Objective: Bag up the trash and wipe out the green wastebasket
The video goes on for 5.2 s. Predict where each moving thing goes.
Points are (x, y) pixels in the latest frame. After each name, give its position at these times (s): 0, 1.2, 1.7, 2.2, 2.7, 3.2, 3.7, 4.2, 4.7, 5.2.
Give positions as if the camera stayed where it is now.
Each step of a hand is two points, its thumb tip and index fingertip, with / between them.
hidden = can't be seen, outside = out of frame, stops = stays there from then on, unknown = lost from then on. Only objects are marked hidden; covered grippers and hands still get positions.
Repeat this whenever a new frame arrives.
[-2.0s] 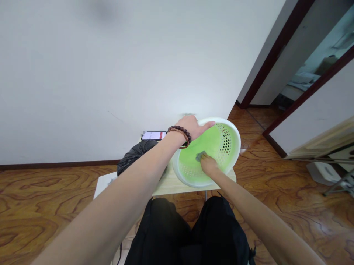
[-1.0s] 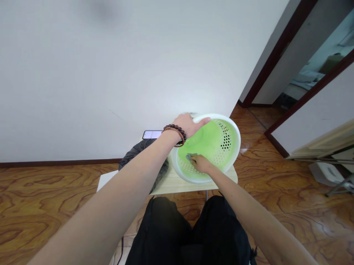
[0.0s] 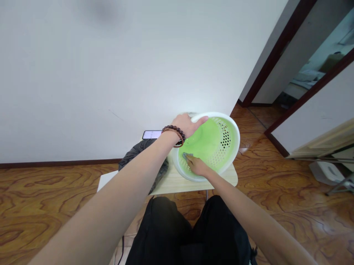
green wastebasket with white rim: (206, 147) (201, 157) (201, 155) (201, 154) (201, 155) (200, 151) (202, 143) (202, 143) (204, 143) (201, 142)
small gray wiping cloth: (187, 156) (190, 166) (193, 156) (184, 159) (181, 160) (196, 155) (194, 152) (189, 150) stops
left hand: (205, 121)/(190, 126) (200, 128)/(199, 126) (198, 127)/(196, 124) (199, 127)/(196, 124) (200, 128)/(197, 125) (194, 129)/(194, 124) (197, 120)/(194, 116) (211, 121)/(204, 112) (213, 123)/(205, 120) (210, 121)/(201, 118)
right hand: (186, 161)/(184, 155) (191, 177)/(188, 169) (194, 161)/(191, 158) (186, 164)/(185, 162) (183, 165)/(183, 162) (198, 161)/(194, 157) (191, 156)/(192, 153) (189, 153)/(187, 150) (190, 152)/(189, 148) (191, 156)/(190, 152)

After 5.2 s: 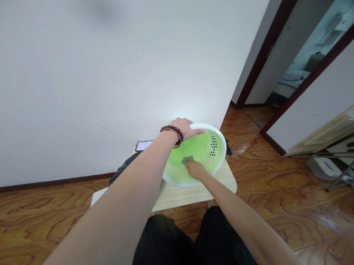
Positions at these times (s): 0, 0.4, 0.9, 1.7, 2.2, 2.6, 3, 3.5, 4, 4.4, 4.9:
small gray wiping cloth: (187, 160) (185, 161) (197, 150) (186, 156) (178, 160) (197, 152) (179, 161) (176, 160) (180, 160) (183, 160) (198, 149)
right hand: (187, 167)/(186, 162) (184, 166)/(182, 163) (194, 158)/(193, 153) unknown

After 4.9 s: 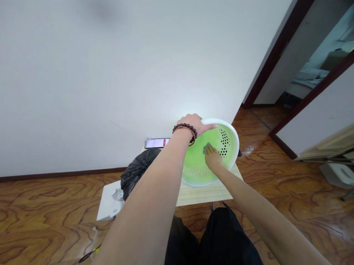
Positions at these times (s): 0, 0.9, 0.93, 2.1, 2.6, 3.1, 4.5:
green wastebasket with white rim: (209, 152) (208, 153) (208, 153) (208, 153) (208, 153) (208, 152) (201, 153)
small gray wiping cloth: (207, 149) (185, 157) (185, 158) (187, 159) (186, 158) hidden (203, 159)
left hand: (213, 128)/(201, 123) (213, 127)/(201, 124) (213, 127)/(201, 124) (212, 127)/(201, 123) (212, 127)/(201, 124) (212, 127)/(201, 123) (195, 125)/(212, 110)
right hand: (207, 157)/(204, 152) (187, 162)/(182, 159) (188, 163)/(184, 159) (188, 162)/(187, 163) (188, 163)/(184, 161) unknown

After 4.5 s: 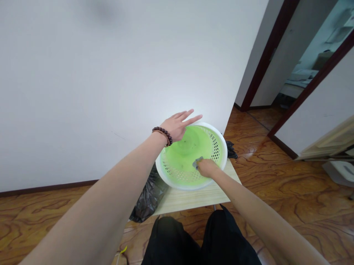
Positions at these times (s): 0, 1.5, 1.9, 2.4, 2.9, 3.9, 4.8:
green wastebasket with white rim: (191, 155) (199, 155) (198, 156) (199, 155) (199, 154) (198, 154) (197, 153)
small gray wiping cloth: (197, 162) (191, 163) (191, 166) (191, 166) (190, 162) (181, 161) (191, 161)
left hand: (185, 130)/(199, 116) (191, 133)/(195, 130) (190, 132)/(194, 129) (191, 132)/(194, 129) (193, 132)/(196, 130) (190, 132)/(195, 128) (196, 131)/(190, 129)
right hand: (199, 168)/(199, 167) (190, 171)/(191, 166) (189, 172)/(190, 168) (190, 173)/(190, 168) (186, 166)/(187, 164) (182, 166)/(179, 161) (193, 167)/(190, 161)

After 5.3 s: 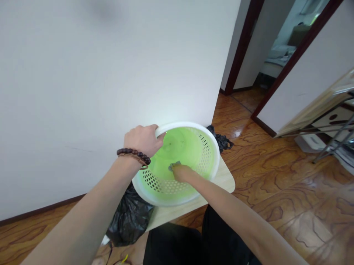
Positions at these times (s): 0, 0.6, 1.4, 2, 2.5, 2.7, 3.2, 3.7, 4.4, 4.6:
small gray wiping cloth: (174, 166) (168, 168) (168, 168) (170, 167) (170, 166) (171, 165) (172, 167) (186, 155) (164, 169) (186, 158)
left hand: (165, 134)/(154, 134) (169, 135)/(161, 133) (171, 133)/(165, 129) (170, 132)/(165, 128) (168, 131)/(163, 128) (167, 131)/(162, 127) (168, 131)/(162, 127) stops
right hand: (176, 173)/(172, 169) (168, 175)/(165, 168) (167, 174)/(166, 167) (170, 173)/(168, 167) (170, 173)/(168, 166) (172, 172)/(169, 165) (172, 172)/(170, 166) (183, 165)/(180, 160) (169, 174)/(164, 169) (182, 169)/(181, 162)

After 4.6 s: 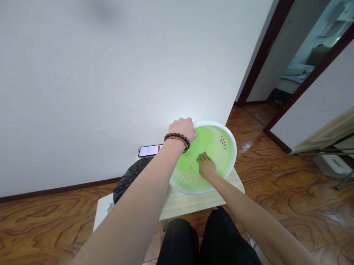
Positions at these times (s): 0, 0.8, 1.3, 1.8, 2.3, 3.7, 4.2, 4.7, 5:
green wastebasket with white rim: (202, 158) (202, 160) (203, 160) (203, 159) (204, 159) (196, 160) (196, 164) (200, 158) (200, 162)
small gray wiping cloth: (201, 157) (200, 160) (200, 158) (193, 163) (184, 164) (200, 161) (198, 165) (198, 162) (194, 164)
left hand: (193, 130)/(189, 126) (192, 134)/(191, 130) (192, 134)/(191, 131) (192, 134)/(190, 131) (190, 134)/(189, 131) (170, 144)/(159, 140) (204, 137)/(199, 128) (196, 127)/(196, 125) (199, 131)/(196, 129)
right hand: (197, 166)/(196, 160) (195, 168)/(192, 162) (195, 168)/(194, 161) (191, 169)/(190, 163) (186, 168)/(184, 164) (202, 170)/(198, 166) (199, 172)/(197, 170) (198, 170)/(196, 166) (193, 172)/(192, 165)

